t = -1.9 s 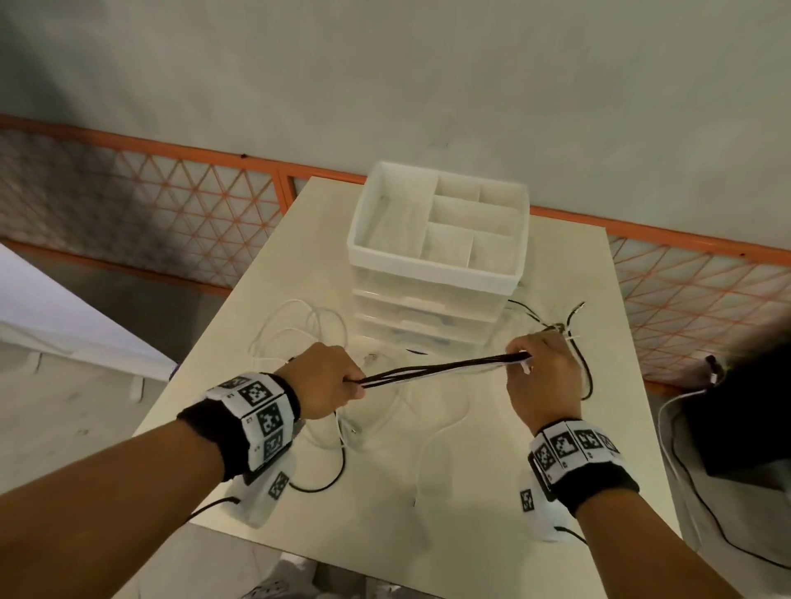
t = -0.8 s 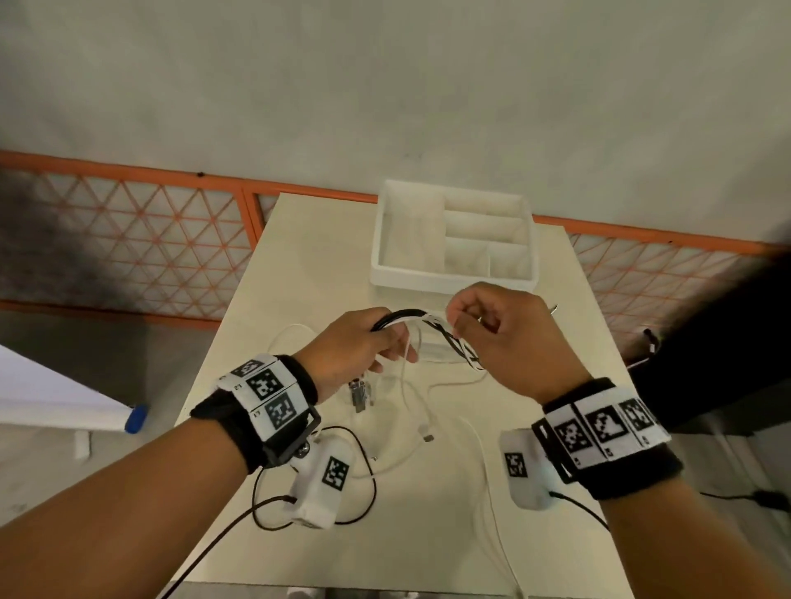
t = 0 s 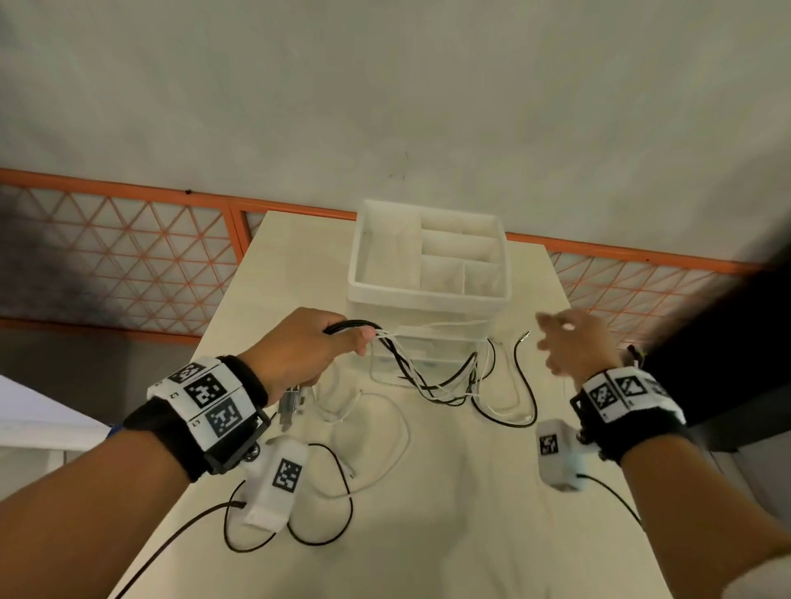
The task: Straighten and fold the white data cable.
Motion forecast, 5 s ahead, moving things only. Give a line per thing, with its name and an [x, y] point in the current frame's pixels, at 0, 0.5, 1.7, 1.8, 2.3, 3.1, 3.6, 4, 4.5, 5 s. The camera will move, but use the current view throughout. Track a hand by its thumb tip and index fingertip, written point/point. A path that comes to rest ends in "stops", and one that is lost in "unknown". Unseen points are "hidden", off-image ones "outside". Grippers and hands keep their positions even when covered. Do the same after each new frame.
bundle of black and white data cables: [423, 380] [423, 382] [411, 393] [407, 392] [413, 387] [404, 317] [425, 362] [423, 366] [421, 376] [419, 376]
white data cable: [403, 445] [403, 445] [379, 478] [385, 485] [454, 318] [409, 385] [467, 270] [495, 278] [505, 274] [542, 271]
left hand: [374, 326]/[362, 354] [358, 326]/[351, 363] [337, 393]/[325, 405] [335, 381]/[328, 402] [341, 364]/[341, 387] [392, 323]/[401, 342] [372, 332]/[382, 352] [362, 331]/[372, 345] [357, 336]/[370, 354] [348, 316]/[349, 345]
right hand: [537, 312]/[538, 327] [525, 379]/[505, 361] [397, 485]/[374, 466] [398, 480]/[384, 479] [494, 299]/[492, 296] [409, 348]/[420, 325] [501, 247]/[502, 261] [558, 248]/[546, 272] [548, 239]/[552, 253] [511, 346]/[500, 331]

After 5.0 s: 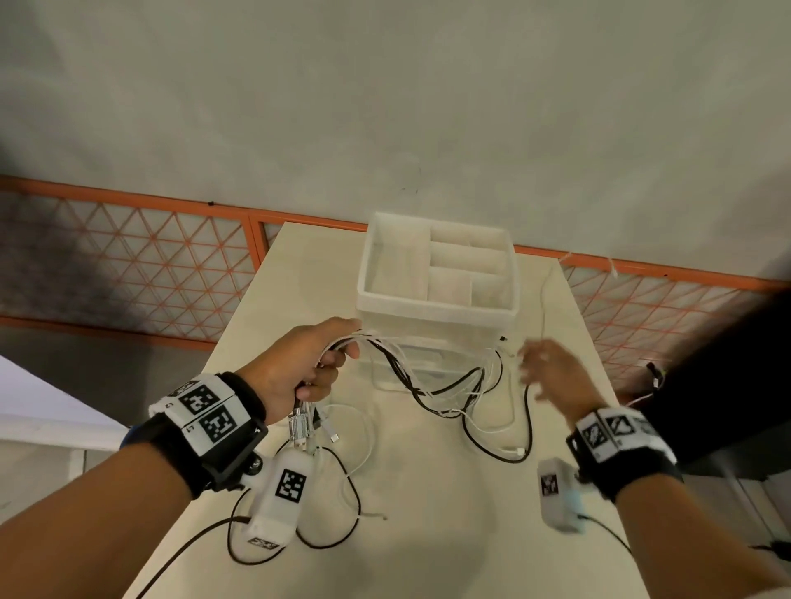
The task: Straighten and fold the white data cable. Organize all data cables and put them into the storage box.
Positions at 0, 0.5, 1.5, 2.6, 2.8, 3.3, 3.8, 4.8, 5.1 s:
bundle of black and white data cables: [423, 385] [410, 381] [406, 404] [397, 401] [423, 368] [410, 376] [443, 326] [414, 391] [417, 404]
black data cable: [346, 529] [346, 529] [328, 528] [313, 539] [334, 494] [358, 510] [389, 489] [477, 361] hidden
left hand: [355, 325]/[355, 352] [409, 351]/[407, 392] [290, 452]/[310, 444] [361, 436]/[372, 433] [363, 381]/[365, 382] [357, 407]/[335, 370] [434, 298]/[410, 336] [331, 295]/[314, 336] [334, 302]/[325, 353]
right hand: [518, 358]/[508, 343] [383, 403]/[384, 379] [388, 405]/[390, 443] [377, 395]/[368, 420] [405, 363]/[398, 400] [389, 399]/[401, 413] [447, 349]/[445, 340] [540, 333]/[545, 336] [547, 381]/[547, 399]

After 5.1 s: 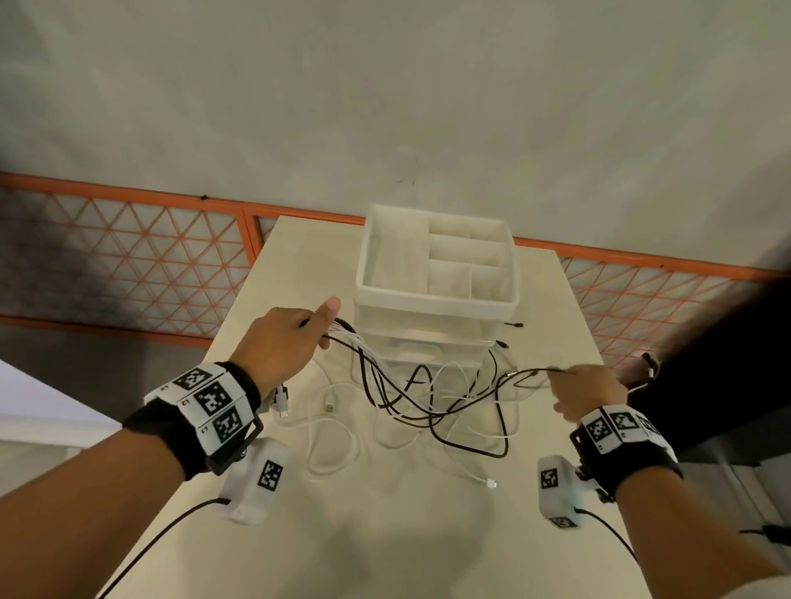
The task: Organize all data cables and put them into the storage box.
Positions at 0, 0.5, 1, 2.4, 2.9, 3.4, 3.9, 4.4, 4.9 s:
bundle of black and white data cables: [418, 398] [404, 397] [417, 378] [423, 348] [425, 351] [426, 356] [411, 372] stops
white data cable: [331, 435] [331, 435] [331, 435] [382, 474] [380, 464] [370, 458] [372, 479] [367, 479] [360, 475]
left hand: [333, 296]/[324, 348] [372, 326]/[333, 359] [292, 397]/[303, 374] [403, 401]/[425, 403] [414, 403]/[430, 399] [377, 379]/[362, 374] [404, 409]/[391, 399] [396, 413]/[389, 384] [378, 307]/[397, 384]
right hand: [547, 372]/[547, 390] [468, 368]/[470, 317] [392, 380]/[397, 407] [406, 346]/[385, 355] [409, 359]/[397, 369] [411, 364]/[406, 384] [408, 384]/[402, 386] [402, 393]/[422, 402] [397, 353]/[400, 385]

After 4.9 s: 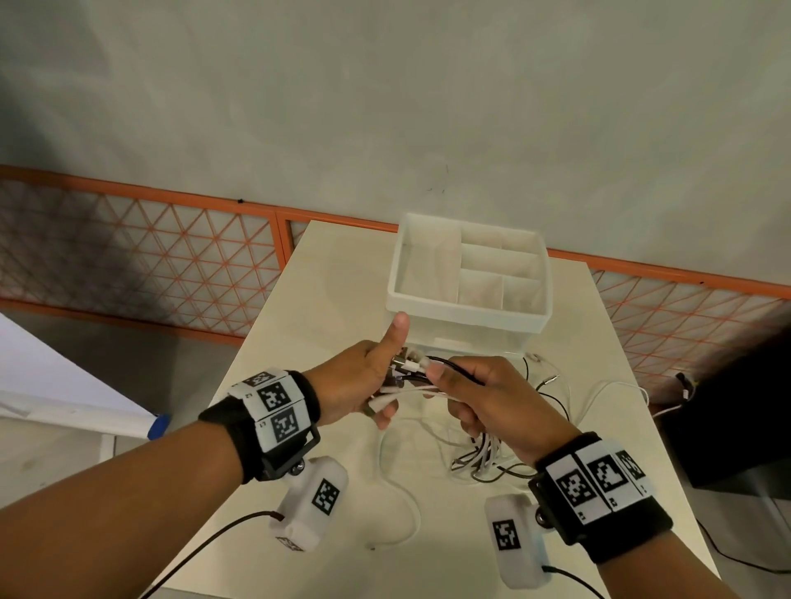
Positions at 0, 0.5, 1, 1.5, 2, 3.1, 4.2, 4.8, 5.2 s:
bundle of black and white data cables: [439, 377] [442, 390] [432, 377] [429, 385] [425, 359] [465, 330] [473, 348] [454, 345] [440, 327]
left hand: [413, 315]/[428, 392] [435, 308]/[425, 379] [410, 308]/[416, 359] [421, 340]/[416, 361] [398, 317]/[388, 329] [409, 236]/[383, 290] [465, 305]/[456, 339] [383, 291]/[343, 317] [420, 287]/[404, 323]
right hand: [430, 362]/[431, 394] [422, 370]/[426, 389] [431, 353]/[416, 361] [425, 363]/[418, 378] [410, 391]/[419, 393] [554, 390]/[556, 407] [450, 375]/[459, 285] [543, 379]/[526, 350] [418, 354]/[432, 297]

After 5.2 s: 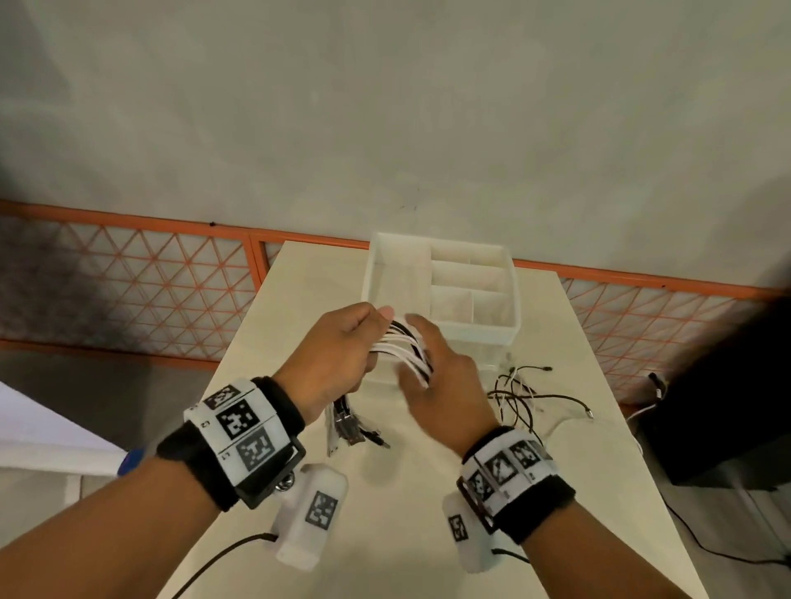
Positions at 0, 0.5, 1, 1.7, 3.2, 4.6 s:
bundle of black and white data cables: [410, 346] [427, 353] [449, 318] [453, 329] [417, 348] [391, 304]
left hand: [388, 308]/[373, 345] [334, 380]/[344, 418] [467, 324]/[460, 348] [386, 291]/[367, 336] [420, 290]/[398, 333] [378, 235]/[373, 276]
right hand: [391, 373]/[402, 316] [526, 319]/[513, 304] [464, 321]/[478, 314] [525, 365]/[520, 328] [422, 373]/[408, 362] [417, 415]/[418, 424]

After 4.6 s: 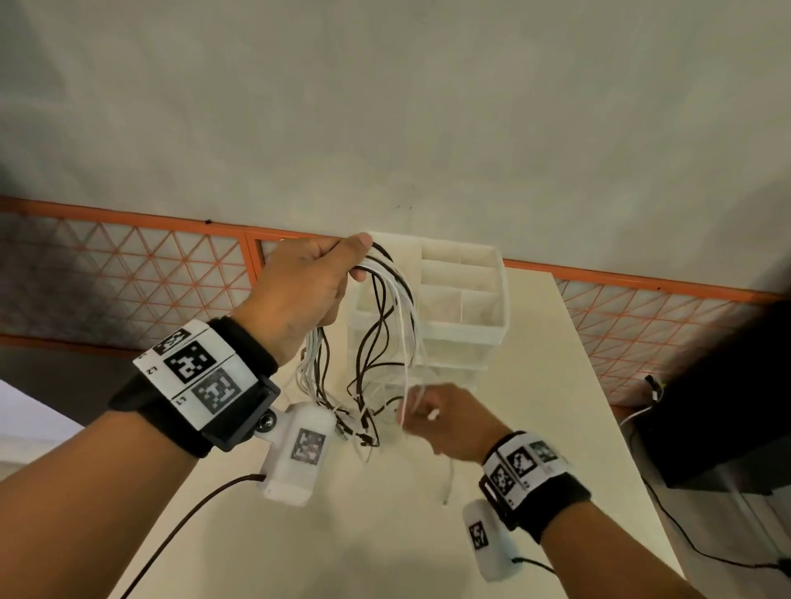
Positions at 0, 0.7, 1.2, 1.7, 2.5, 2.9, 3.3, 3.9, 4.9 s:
bundle of black and white data cables: [377, 303] [364, 304] [416, 320] [442, 360] [436, 359] [448, 385] [424, 362] [413, 335] [401, 381]
left hand: [362, 233]/[356, 274] [346, 235]/[351, 277] [399, 272]/[347, 316] [376, 336]/[356, 384] [372, 324]/[325, 363] [389, 340]/[349, 385] [442, 370]/[399, 379] [348, 338]/[334, 366] [397, 383]/[391, 379]
right hand: [403, 414]/[404, 422] [450, 396]/[465, 342] [425, 375]/[445, 391] [522, 359]/[510, 368] [530, 395]/[521, 381] [551, 440]/[547, 404] [417, 380]/[405, 357] [463, 386]/[468, 350] [400, 385]/[377, 364]

